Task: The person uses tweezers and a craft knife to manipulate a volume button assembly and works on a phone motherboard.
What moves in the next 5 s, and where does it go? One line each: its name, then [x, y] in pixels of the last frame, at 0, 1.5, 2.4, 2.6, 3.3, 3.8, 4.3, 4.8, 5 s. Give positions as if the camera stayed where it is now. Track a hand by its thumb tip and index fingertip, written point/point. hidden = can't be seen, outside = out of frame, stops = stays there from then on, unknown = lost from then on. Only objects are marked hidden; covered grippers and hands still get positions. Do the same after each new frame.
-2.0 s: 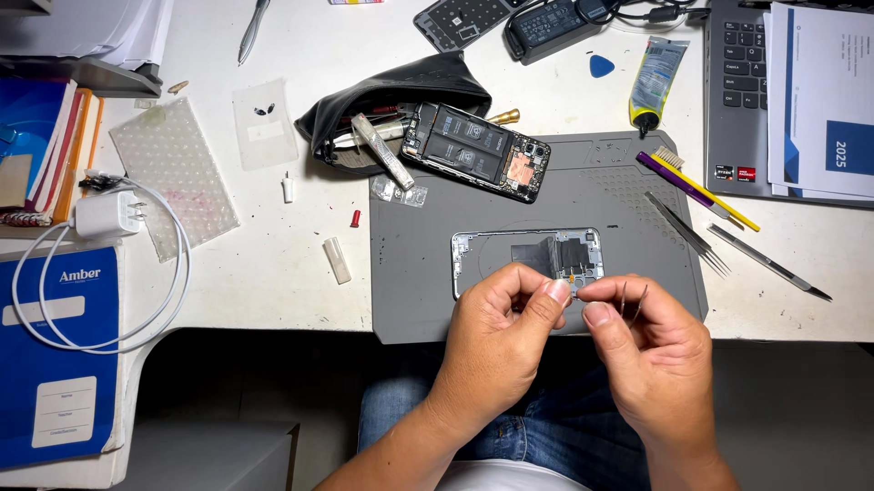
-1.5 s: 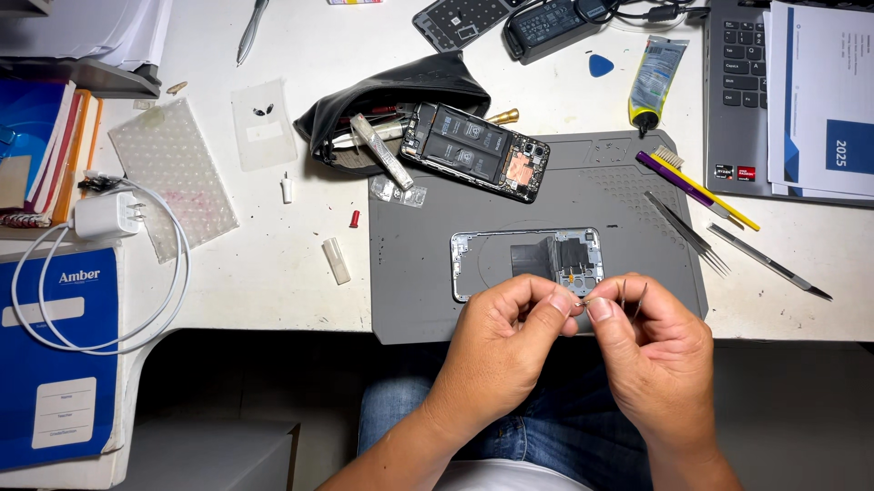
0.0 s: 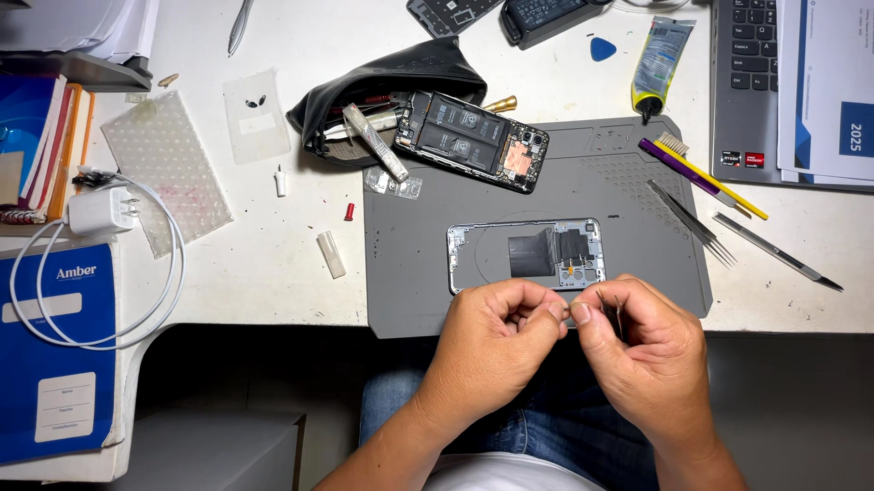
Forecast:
black fine-tip tweezers: [619, 321] [621, 303] hidden hidden hidden hidden hidden hidden hidden
right hand: [581, 306]/[580, 318] [590, 301]/[584, 299] [571, 334]/[570, 318] [572, 334]/[572, 319] [573, 337]/[572, 317] [571, 332]/[570, 314] stops

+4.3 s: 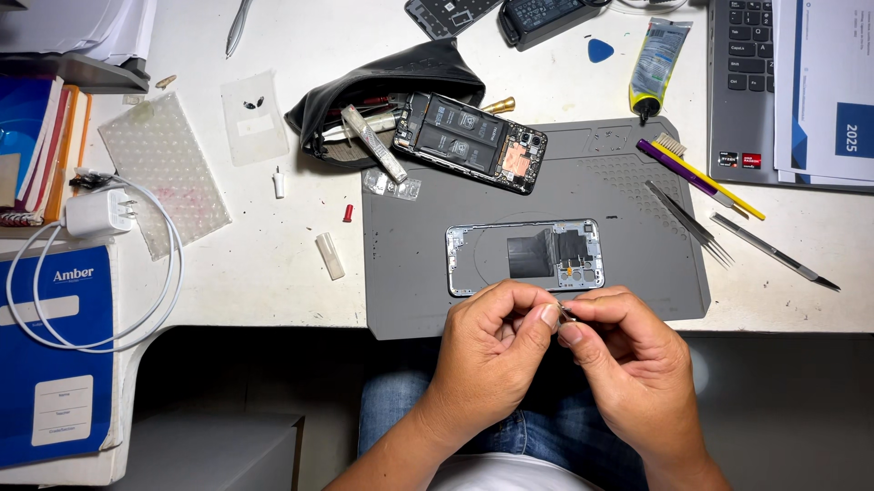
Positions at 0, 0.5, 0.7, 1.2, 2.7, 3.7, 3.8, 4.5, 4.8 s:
tiny volume button assembly: [565, 314] [563, 312] [564, 313] [563, 315] [554, 322] [550, 322] stops
left hand: [551, 308]/[559, 316] [549, 307]/[557, 315] [549, 308]/[557, 317] [541, 311]/[551, 301] [540, 315]/[542, 320] [537, 316]/[537, 326] [536, 316]/[535, 325] [530, 327]/[533, 324] [530, 327]/[531, 327]
right hand: [567, 331]/[567, 311] [566, 330]/[565, 309] [566, 327]/[564, 312] [568, 330]/[566, 317] [558, 330]/[559, 330] [554, 333]/[553, 331] stops

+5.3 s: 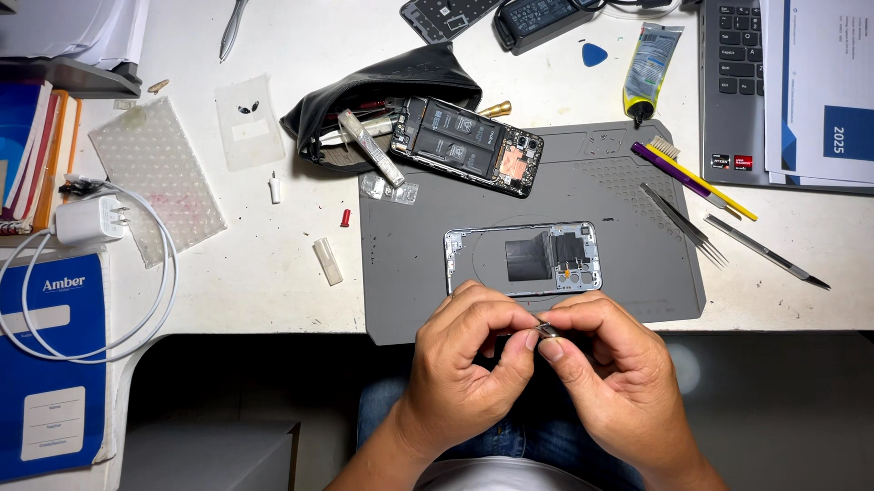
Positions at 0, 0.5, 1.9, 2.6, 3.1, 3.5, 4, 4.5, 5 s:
left hand: [527, 327]/[530, 330] [520, 318]/[522, 328] [529, 324]/[529, 332] [540, 335]/[536, 347] [547, 343]/[549, 344] [542, 336]/[545, 342] [545, 335]/[547, 342] [549, 334]/[550, 341] [542, 325]/[546, 339]
right hand: [548, 343]/[544, 325] [549, 341]/[544, 319] [552, 337]/[550, 335] [566, 329]/[560, 336] [572, 334]/[569, 341] [568, 337]/[564, 337] [567, 334]/[564, 336] [569, 334]/[567, 341] [565, 332]/[560, 343]

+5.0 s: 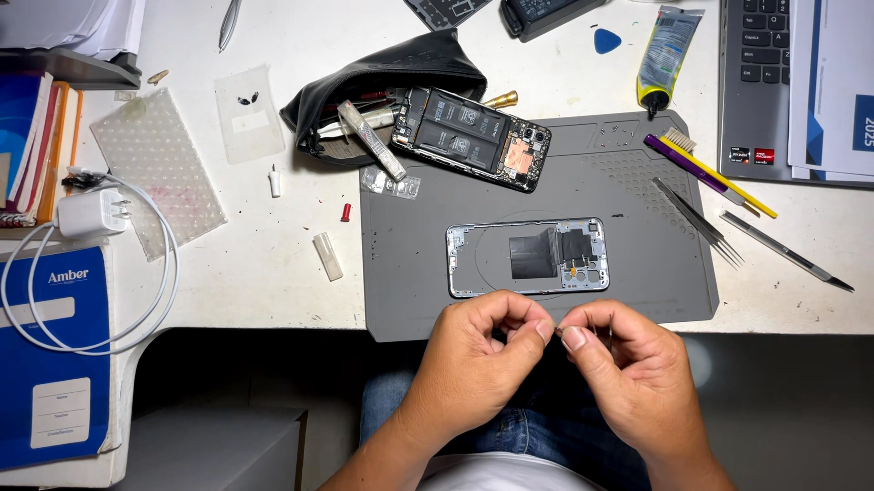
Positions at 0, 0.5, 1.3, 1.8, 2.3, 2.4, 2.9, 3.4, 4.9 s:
black fine-tip tweezers: [604, 334] [599, 336] [600, 338] [601, 334] [603, 329] [603, 330] [604, 334] [604, 336] [672, 270]
tiny volume button assembly: [557, 329] [554, 329] [556, 332] [554, 326] [557, 325] [557, 326] [558, 328] [555, 328] [532, 320]
left hand: [546, 324]/[550, 338] [541, 329]/[546, 339] [543, 331]/[548, 340] [542, 321]/[546, 331] [545, 319]/[549, 330] [544, 322]/[549, 333] [547, 327]/[549, 338] [540, 333]/[544, 341] [527, 320]/[529, 331]
right hand: [570, 331]/[564, 343] [563, 332]/[557, 343] [566, 335]/[564, 344] [567, 327]/[560, 340] [569, 322]/[567, 338] [571, 322]/[568, 338] [570, 328]/[567, 340] [565, 328]/[562, 336] [591, 317]/[588, 310]

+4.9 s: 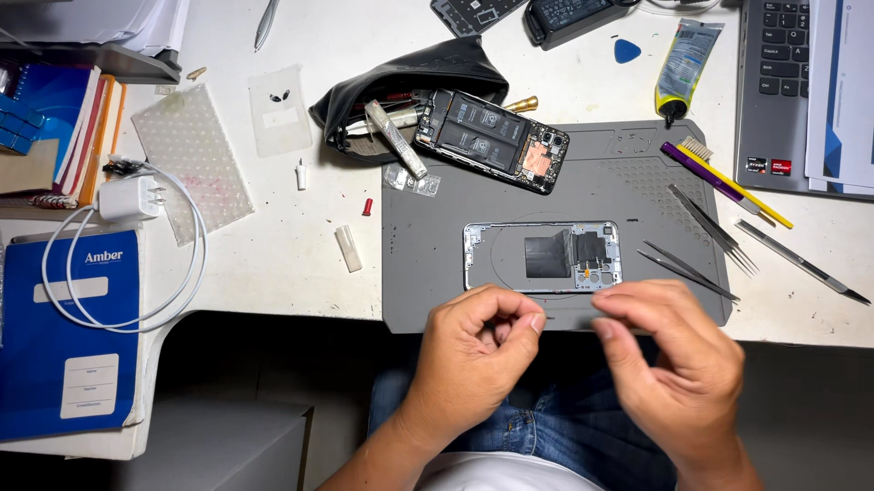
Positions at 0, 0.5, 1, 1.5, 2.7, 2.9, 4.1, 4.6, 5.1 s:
tiny volume button assembly: [544, 318] [559, 335] [575, 305] hidden [542, 112] stops
opened phone with battery and motherboard: [492, 140] [492, 140] [492, 140] [493, 144] [472, 101] [476, 100] [480, 106] stops
left hand: [539, 318]/[540, 328] [547, 335]/[551, 346] [505, 276]/[507, 263] [466, 190]/[503, 115] [499, 111]/[513, 99] [500, 110]/[513, 101] [501, 113]/[512, 105] [499, 115]/[510, 111] [500, 116]/[510, 113]
right hand: [602, 316]/[599, 309] [573, 337]/[564, 337] [593, 307]/[582, 308] [567, 186]/[563, 190] [559, 110]/[552, 120] [559, 110]/[551, 120] [567, 107]/[558, 114] stops

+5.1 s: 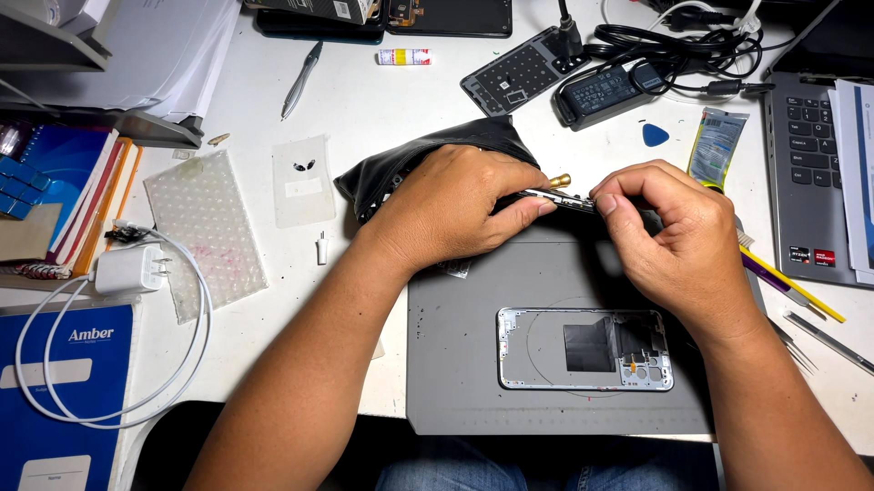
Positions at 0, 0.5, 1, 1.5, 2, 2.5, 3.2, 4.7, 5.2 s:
tiny volume button assembly: [591, 200] [586, 205] [620, 257] [670, 332] [665, 392] [656, 387] hidden [686, 419] [686, 444]
opened phone with battery and motherboard: [522, 195] [517, 213] [537, 229] stops
metal craft knife: [844, 351] [844, 351] [844, 351] [844, 351] [844, 351] [844, 351] [844, 351] outside outside
left hand: [547, 203]/[553, 198] [538, 236]/[542, 208] [540, 277]/[551, 218] [648, 327]/[663, 354] [654, 383]/[651, 405] [650, 395]/[640, 409] [605, 372]/[605, 390] [681, 416]/[681, 430] [681, 439]/[672, 448]
right hand: [612, 195]/[603, 206] [610, 205]/[598, 215] [612, 213]/[599, 222] [702, 338]/[685, 343] [693, 393]/[675, 404] [679, 385]/[654, 388] [749, 404]/[732, 397] [850, 488]/[867, 468] [755, 484]/[774, 474]

